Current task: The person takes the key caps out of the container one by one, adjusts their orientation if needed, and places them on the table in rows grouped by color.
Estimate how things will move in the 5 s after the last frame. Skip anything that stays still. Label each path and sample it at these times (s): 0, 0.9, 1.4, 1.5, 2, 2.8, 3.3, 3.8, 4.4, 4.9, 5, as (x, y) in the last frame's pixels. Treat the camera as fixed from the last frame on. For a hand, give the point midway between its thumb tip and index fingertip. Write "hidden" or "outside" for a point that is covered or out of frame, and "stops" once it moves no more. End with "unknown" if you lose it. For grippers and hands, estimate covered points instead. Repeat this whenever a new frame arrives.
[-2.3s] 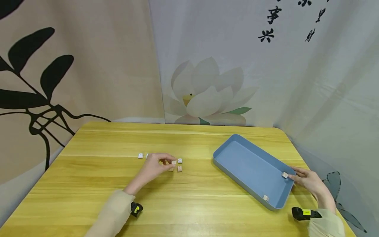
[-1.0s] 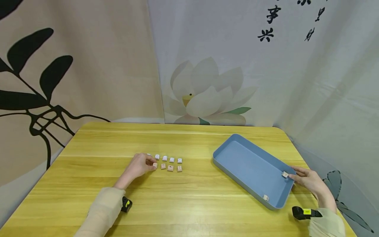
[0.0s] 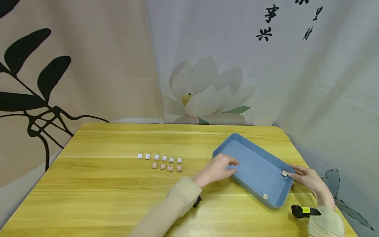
pink keycap: (265, 196) (268, 196) (267, 183) (264, 180) (249, 169) (220, 163) (206, 161) (187, 159) (164, 159) (148, 163) (146, 163)
left hand: (235, 168) (265, 198) (265, 185) (262, 182) (248, 172) (220, 165) (207, 162) (187, 160) (162, 160) (145, 163) (145, 163)

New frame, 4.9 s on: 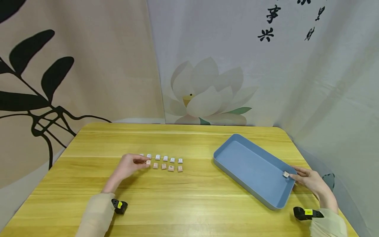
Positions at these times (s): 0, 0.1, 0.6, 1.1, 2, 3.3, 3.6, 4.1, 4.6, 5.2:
pink keycap: (286, 174) (286, 174) (286, 174) (286, 174) (286, 174) hidden (274, 179) (273, 174) (268, 172) (261, 170)
blue plastic tray: (255, 172) (255, 172) (255, 172) (255, 172) (255, 172) (245, 170) stops
left hand: (146, 162) (146, 163) (145, 165) (147, 158) (244, 169) (277, 177) (274, 178) (267, 177) (267, 173) (261, 171)

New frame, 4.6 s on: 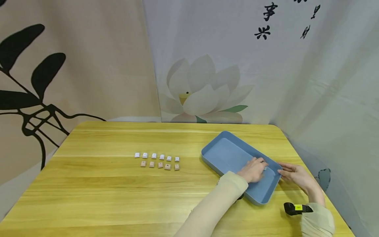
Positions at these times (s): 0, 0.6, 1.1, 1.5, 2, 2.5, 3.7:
pink keycap: (264, 170) (257, 168) (248, 164) (235, 164) (198, 159) (161, 151) (136, 163)
left hand: (263, 171) (257, 168) (248, 164) (234, 166) (197, 160) (160, 151) (134, 164)

